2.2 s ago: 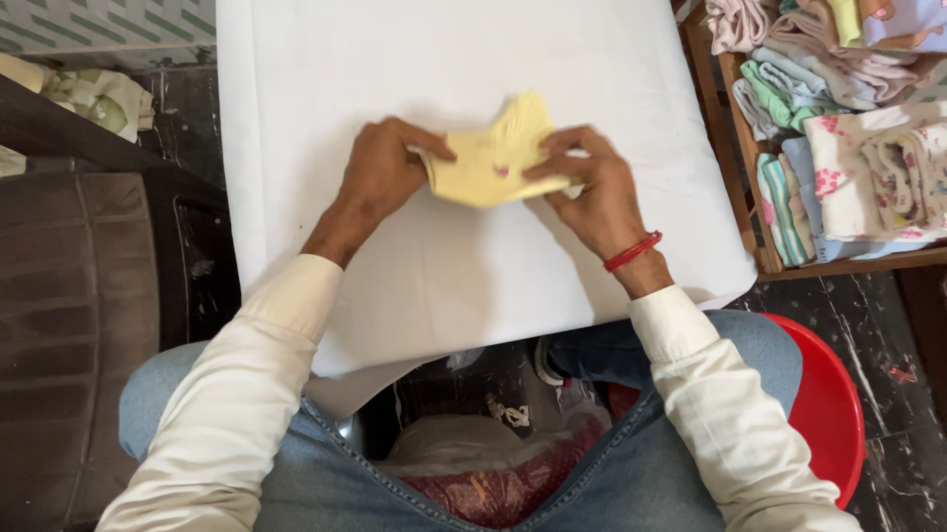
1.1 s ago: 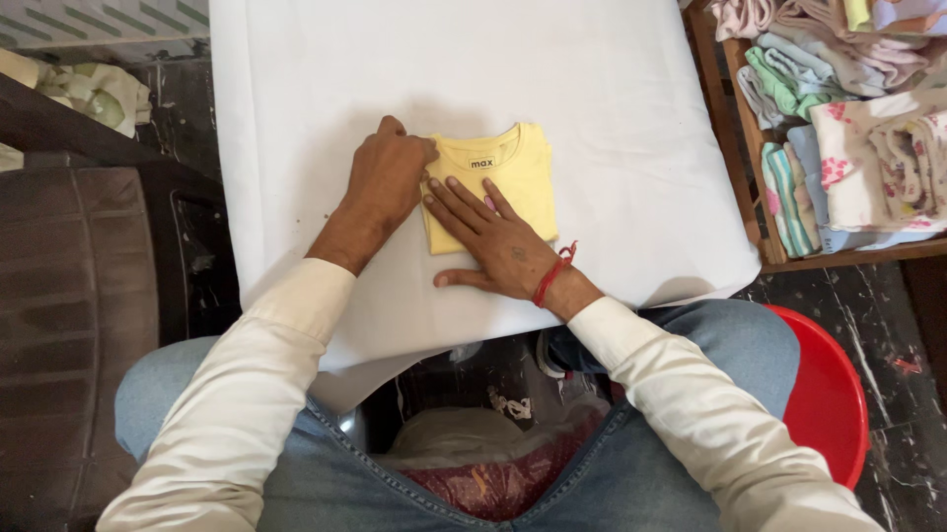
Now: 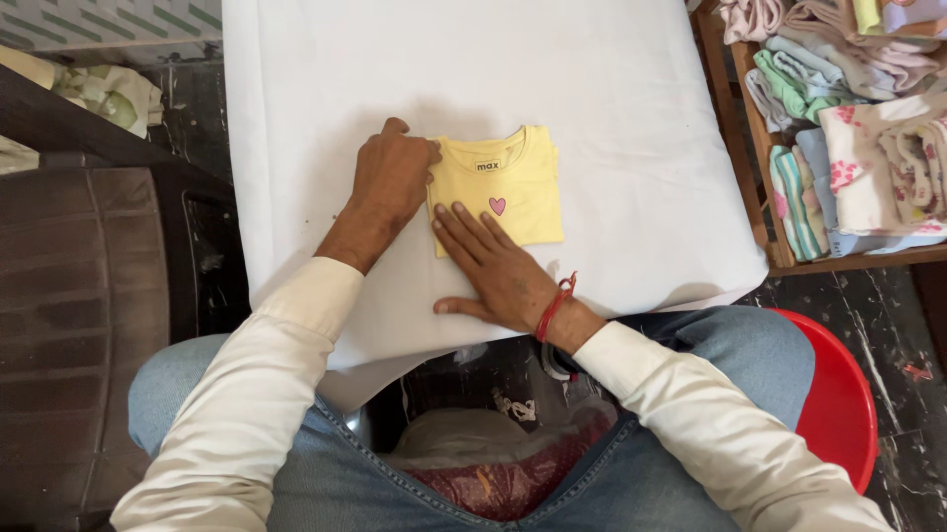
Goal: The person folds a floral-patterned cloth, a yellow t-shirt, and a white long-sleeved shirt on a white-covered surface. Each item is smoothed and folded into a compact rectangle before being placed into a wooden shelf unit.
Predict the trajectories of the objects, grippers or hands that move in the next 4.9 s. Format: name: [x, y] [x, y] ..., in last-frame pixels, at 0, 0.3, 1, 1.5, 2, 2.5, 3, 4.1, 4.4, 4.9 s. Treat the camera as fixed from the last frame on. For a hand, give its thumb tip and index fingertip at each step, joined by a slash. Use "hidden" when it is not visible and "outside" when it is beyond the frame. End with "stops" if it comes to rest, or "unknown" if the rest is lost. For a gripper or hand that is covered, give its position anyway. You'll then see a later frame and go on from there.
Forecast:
yellow t-shirt with pink heart: [496, 192] [497, 192] [495, 188] [495, 188] [495, 188] [495, 188] [495, 188] [495, 188] [496, 186] [495, 159]
left hand: [425, 176]/[435, 150] [433, 182]/[438, 172] [495, 201]/[445, 145] [473, 171]/[436, 121] [477, 202]/[451, 149] [503, 223]/[493, 165] [506, 233]/[501, 179] [528, 259]/[521, 196] [518, 249]/[514, 242] [505, 183]/[497, 176]
right hand: [435, 310]/[437, 221] [438, 285]/[451, 211] [434, 297]/[459, 210] [472, 246]/[481, 190] [481, 221]/[515, 164] [498, 200]/[537, 146] [507, 173]/[539, 122] [561, 143]/[603, 107] [597, 120]/[571, 136] [516, 235]/[500, 251]

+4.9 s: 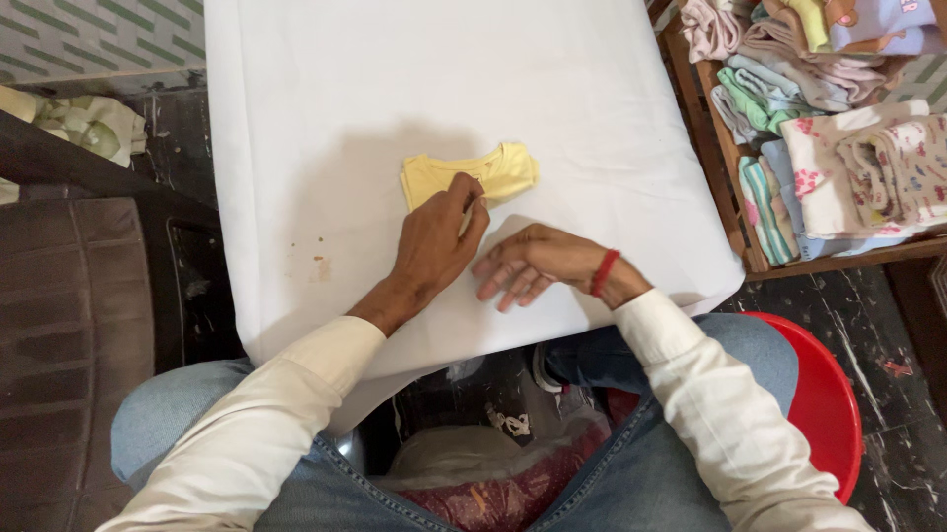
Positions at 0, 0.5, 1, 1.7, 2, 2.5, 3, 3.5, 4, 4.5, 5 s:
yellow t-shirt with pink heart: [471, 180] [495, 197] [574, 138] [850, 119] [886, 139] [894, 136] [890, 136] [909, 138] [906, 133] [904, 133] [901, 140]
left hand: [483, 202]/[475, 195] [508, 237]/[512, 207] [539, 239]/[543, 208] [538, 237]/[545, 219] [538, 244]/[547, 226] [537, 251]/[547, 233] [533, 260]/[545, 240] [531, 260]/[546, 240] [524, 261]/[539, 241] stops
right hand: [497, 251]/[482, 267] [529, 177]/[489, 186] [619, 127]/[584, 106] [913, 152]/[896, 100] [946, 179]/[937, 120] outside [938, 190]/[939, 133] [942, 184]/[946, 136] outside/[941, 135] [935, 166]/[932, 139] [915, 166]/[896, 162]

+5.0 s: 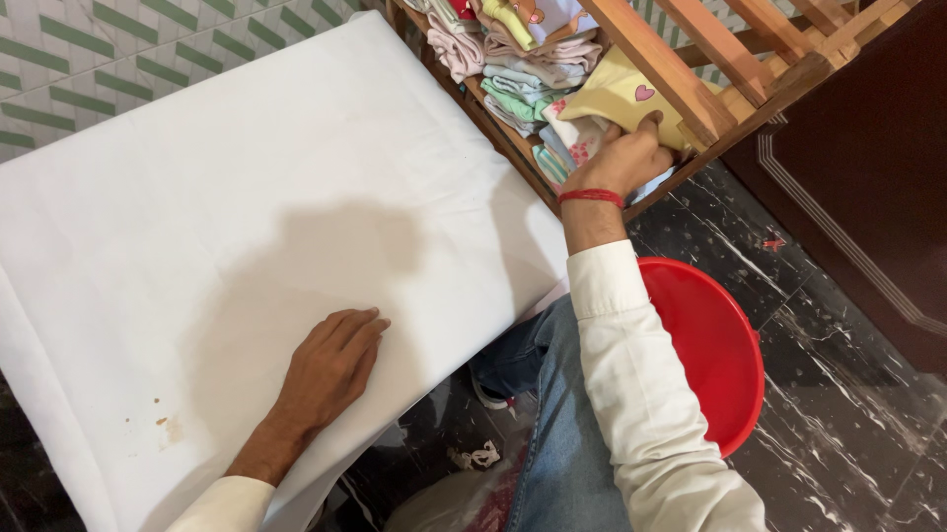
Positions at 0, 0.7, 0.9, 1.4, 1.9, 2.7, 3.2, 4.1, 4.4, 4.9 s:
white long-sleeved shirt with blue stitching: hidden [656, 353] [656, 353] [656, 353] [656, 353] [656, 353] [648, 370] [773, 366] [412, 320] [283, 326]
left hand: [375, 344]/[382, 323] [374, 339]/[382, 319] [373, 339]/[382, 320] [375, 340]/[383, 320] [369, 343]/[378, 324] [352, 393]/[339, 386] [357, 394]/[346, 382] [346, 383]/[335, 355] [285, 365]/[242, 295] [210, 295]/[197, 313]
right hand: [657, 111]/[648, 110] [535, 141]/[594, 139] [542, 123]/[566, 117] [591, 92]/[558, 81] [472, 120]/[448, 114] [612, 358]/[613, 352] [590, 352]/[595, 352] [938, 249]/[893, 247] [648, 91]/[539, 106] [326, 240]/[333, 220]

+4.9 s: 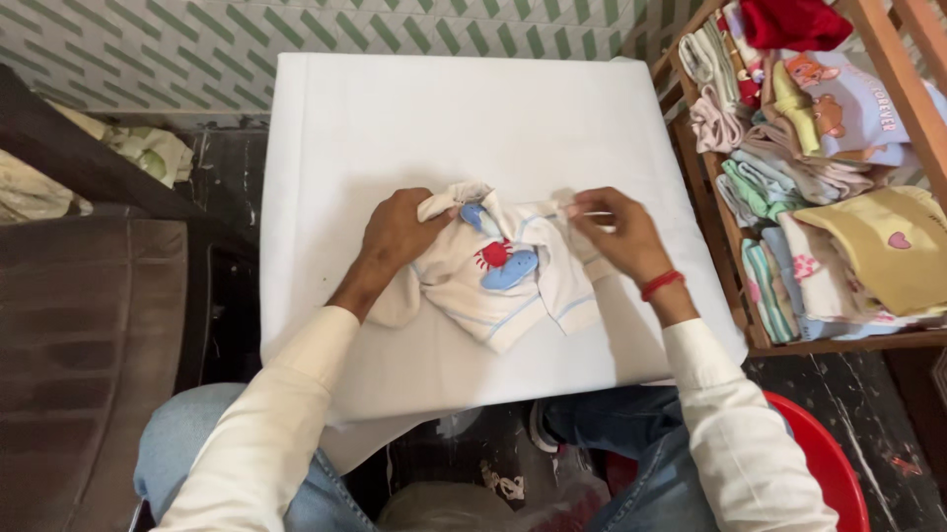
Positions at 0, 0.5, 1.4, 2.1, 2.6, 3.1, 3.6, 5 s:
white long-sleeved shirt with blue stitching: [496, 266] [499, 260] [536, 215] [490, 247] stops
left hand: [456, 212]/[431, 220] [429, 225]/[423, 206] [437, 170]/[478, 166] [450, 211]/[445, 182] [507, 301]/[474, 218] [508, 265]/[477, 197] [494, 265]/[440, 186] [494, 257]/[491, 211]
right hand: [571, 219]/[576, 207] [595, 205]/[594, 206] [554, 309]/[550, 296] [512, 321]/[484, 308] [515, 262]/[545, 197] [493, 227]/[499, 179] [533, 188]/[561, 153] [572, 220]/[590, 219]

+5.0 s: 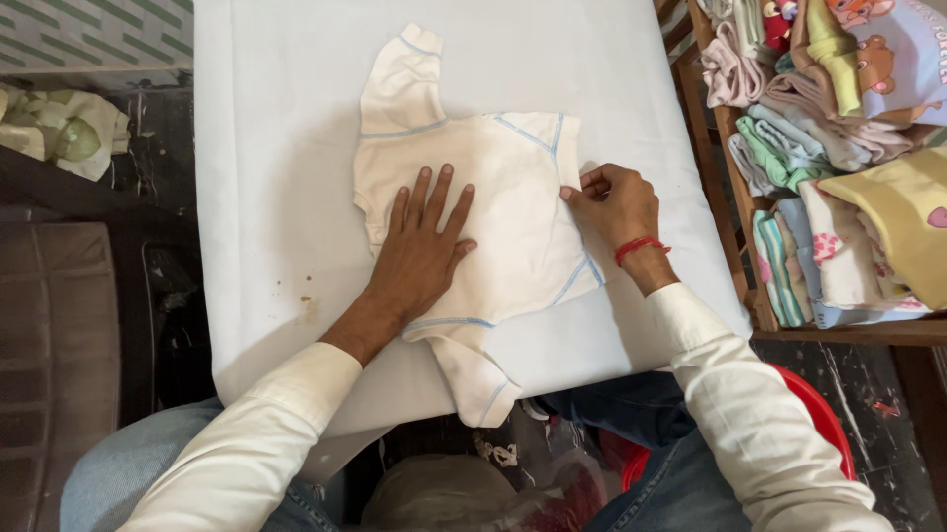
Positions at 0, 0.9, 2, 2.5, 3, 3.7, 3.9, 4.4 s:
left hand: [474, 243]/[469, 189] [488, 267]/[465, 194] [487, 450]/[504, 395] [507, 316]/[501, 292] [434, 199]/[424, 177] [448, 273]/[441, 223] [429, 274]/[427, 243] [415, 225]/[416, 202]
right hand: [564, 194]/[584, 192] [512, 218]/[558, 160] [515, 286]/[539, 274] [546, 314]/[546, 296] [482, 293]/[497, 266] [540, 304]/[550, 272] [582, 313]/[586, 279] [573, 241]/[580, 226]

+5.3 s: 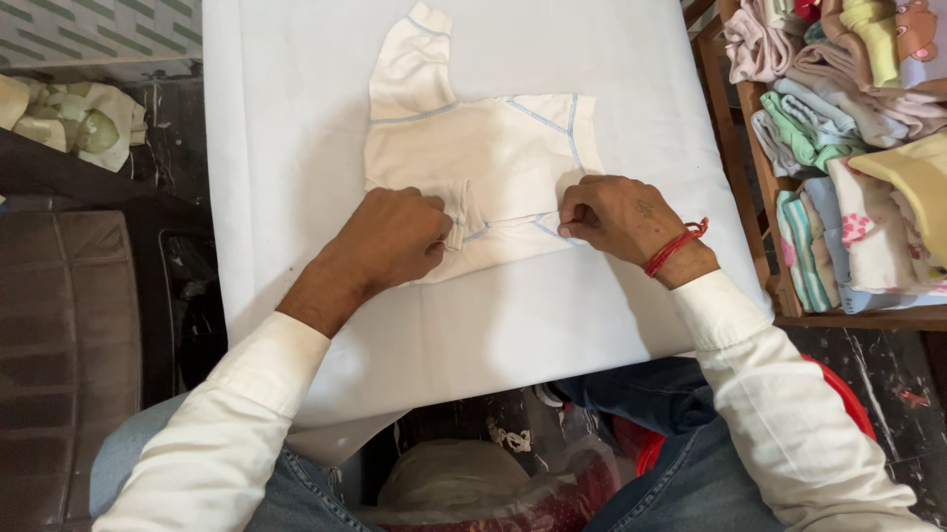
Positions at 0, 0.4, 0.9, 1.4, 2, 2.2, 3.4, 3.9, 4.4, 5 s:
white long-sleeved shirt with blue stitching: [485, 185] [483, 182] [483, 182] [503, 221] [513, 229] [511, 227] [514, 233] [514, 248] [509, 246] [505, 246]
left hand: [434, 245]/[426, 245] [447, 267]/[434, 261] [423, 281]/[425, 271] [439, 318]/[443, 305] [452, 187]/[453, 178] [432, 101]/[437, 63] [439, 137]/[449, 101] [450, 263]/[460, 241] [441, 211]/[440, 194] [436, 213]/[431, 179]
right hand: [564, 231]/[574, 226] [564, 229]/[574, 222] [592, 253]/[590, 235] [618, 290]/[610, 281] [588, 164]/[589, 133] [586, 164]/[581, 139] [596, 180]/[597, 168] [567, 198]/[554, 177] [516, 225]/[490, 208] [472, 250]/[488, 240]

